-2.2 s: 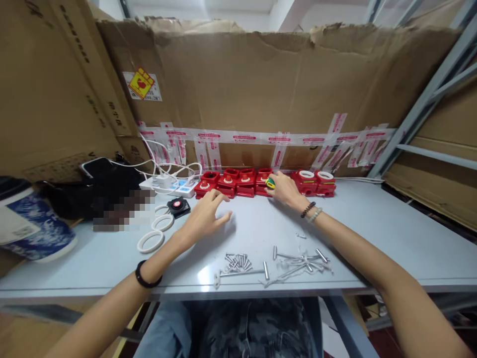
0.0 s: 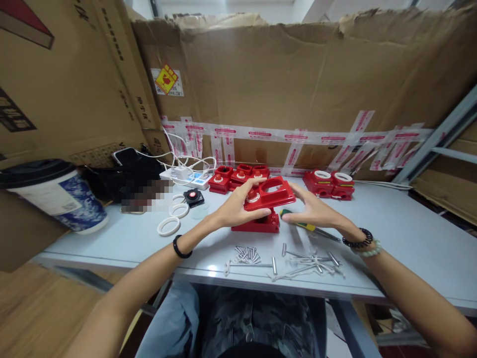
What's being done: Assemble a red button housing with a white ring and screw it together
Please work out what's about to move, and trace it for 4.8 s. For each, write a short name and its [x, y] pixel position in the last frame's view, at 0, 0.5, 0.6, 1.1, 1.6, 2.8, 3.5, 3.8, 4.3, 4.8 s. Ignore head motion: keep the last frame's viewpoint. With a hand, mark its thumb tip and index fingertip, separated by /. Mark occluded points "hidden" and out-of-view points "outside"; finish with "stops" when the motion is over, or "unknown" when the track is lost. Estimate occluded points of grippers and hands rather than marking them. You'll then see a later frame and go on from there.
red housing cover: [269, 194] [279, 201] [286, 196] [292, 197] [290, 206] [290, 206] [289, 206] [289, 209] stops
white plastic ring: [168, 227] [168, 227] [168, 227] [168, 227] [277, 195] [280, 197] [279, 198] [279, 201] [280, 206] [280, 200]
left hand: [271, 212]/[269, 180] [280, 223]/[277, 185] [270, 208]/[268, 176] [176, 227]/[173, 218] [274, 209]/[278, 182] [283, 215]/[285, 183] [281, 217]/[288, 184] [279, 219]/[290, 189] [274, 213]/[291, 202] [279, 212]/[283, 185]
right hand: [281, 217]/[276, 183] [278, 210]/[280, 188] [283, 204]/[287, 184] [293, 192]/[295, 182] [288, 205]/[289, 186] [284, 213]/[288, 185] [284, 213]/[288, 186] [285, 212]/[285, 187] [288, 211]/[281, 192] [287, 208]/[284, 188]

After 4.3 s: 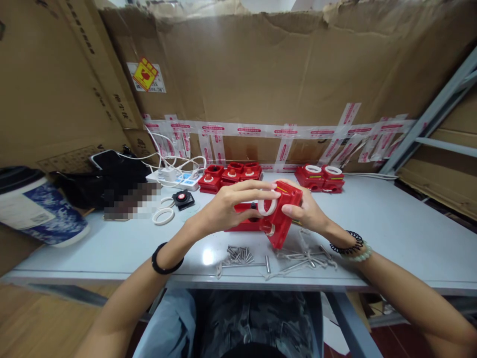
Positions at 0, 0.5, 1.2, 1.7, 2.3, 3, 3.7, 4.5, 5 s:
left hand: [265, 211]/[281, 199] [270, 209]/[273, 182] [265, 213]/[283, 194] [269, 214]/[275, 183] [266, 213]/[279, 194] [267, 216]/[284, 198] [267, 214]/[277, 197] [269, 213]/[272, 192] [269, 216]/[276, 199]
right hand: [278, 208]/[272, 188] [277, 206]/[274, 184] [279, 199]/[273, 193] [279, 195]/[272, 191] [279, 194]/[271, 197] [284, 184]/[272, 199] [278, 193]/[271, 196] [277, 196]/[272, 196] [279, 192]/[271, 202]

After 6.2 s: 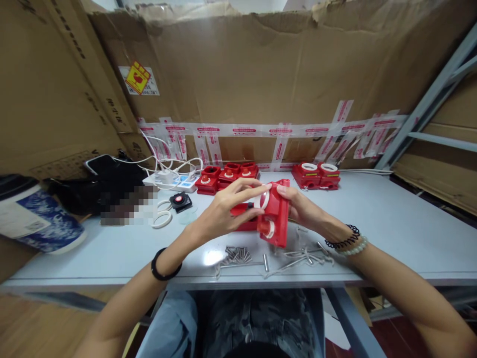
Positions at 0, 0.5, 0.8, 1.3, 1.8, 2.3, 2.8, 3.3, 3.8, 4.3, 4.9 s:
red housing cover: [274, 212] [265, 193] [259, 202] [269, 183] [274, 179] [272, 179] [270, 182] stops
white plastic ring: [263, 199] [273, 181] [270, 195] [281, 179] [285, 175] [283, 176] [282, 178] stops
black square button module: [180, 201] [180, 201] [180, 201] [181, 201] [229, 196] [252, 211] stops
left hand: [261, 210]/[273, 188] [257, 215]/[262, 177] [243, 221]/[248, 185] [183, 201]/[180, 199] [229, 195]/[230, 193] [252, 205]/[254, 204] [252, 205]/[253, 205] [252, 206]/[253, 205] [235, 194]/[236, 194] [190, 223]/[187, 213] [193, 221]/[189, 214]
right hand: [274, 186]/[261, 197] [269, 207]/[271, 178] [266, 217]/[266, 191] [270, 197]/[276, 175] stops

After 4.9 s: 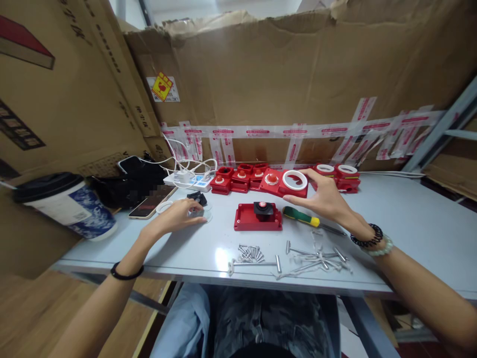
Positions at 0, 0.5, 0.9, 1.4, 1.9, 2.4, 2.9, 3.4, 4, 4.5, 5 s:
red housing cover: [283, 184] [287, 179] [287, 181] [286, 181] [285, 181] [282, 182] [259, 197] [257, 205] [256, 208] stops
white plastic ring: [294, 180] [299, 176] [299, 177] [297, 177] [297, 178] [294, 179] [267, 190] [265, 199] [264, 203] stops
clear round disc: [203, 213] [259, 203] [262, 205] [263, 206] [263, 206] [264, 206] hidden hidden hidden hidden hidden
left hand: [208, 219]/[204, 212] [259, 209]/[260, 197] [265, 210]/[266, 201] [267, 211]/[267, 202] [267, 211]/[267, 201] [262, 202]/[259, 189] [260, 212]/[263, 185] [258, 219]/[262, 195] [256, 223]/[264, 197] [257, 223]/[263, 199] [260, 228]/[259, 205]
right hand: [285, 197]/[291, 176] [288, 193]/[295, 171] [287, 194]/[294, 172] [287, 195]/[294, 173] [286, 195]/[294, 173] [284, 197]/[290, 175] [264, 210]/[262, 180] [267, 219]/[263, 207] [268, 220]/[265, 209] [269, 219]/[262, 207] [269, 220]/[260, 208]

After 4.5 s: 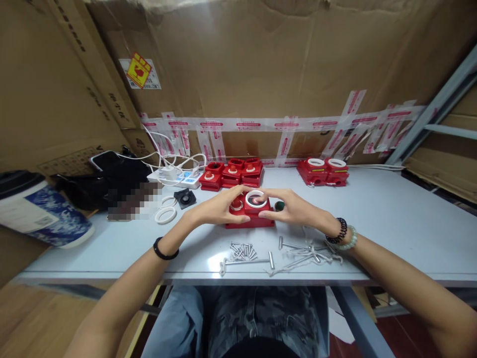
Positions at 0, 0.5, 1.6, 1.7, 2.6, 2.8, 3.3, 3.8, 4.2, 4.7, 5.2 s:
green and yellow screwdriver: [280, 207] [280, 207] [280, 207] [280, 207] [280, 207] [280, 207] [280, 207] [291, 210] [298, 212] [314, 180] [274, 207]
right hand: [261, 215]/[254, 203] [262, 216]/[252, 204] [262, 215]/[249, 209] [262, 215]/[251, 201] [263, 214]/[253, 204] [262, 214]/[254, 203] [262, 215]/[257, 193] [270, 206]/[266, 186] [290, 217]/[290, 212] [305, 162]/[319, 162] [266, 196]/[276, 198]

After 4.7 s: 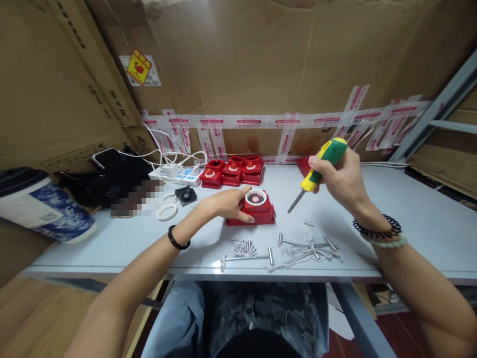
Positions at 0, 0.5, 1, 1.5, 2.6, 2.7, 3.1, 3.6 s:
green and yellow screwdriver: [314, 176] [273, 204] [271, 207] [291, 185] [299, 171] [297, 173] [296, 173] [293, 172]
small silver screw: hidden hidden hidden [260, 222] [267, 191] [263, 194] [263, 194] hidden
right hand: [305, 159]/[320, 159] [266, 193]/[276, 195] [262, 194]/[273, 200] [290, 171]/[298, 174] [301, 161]/[309, 164] [299, 162]/[307, 165] [297, 163]/[305, 167] [288, 160]/[297, 165]

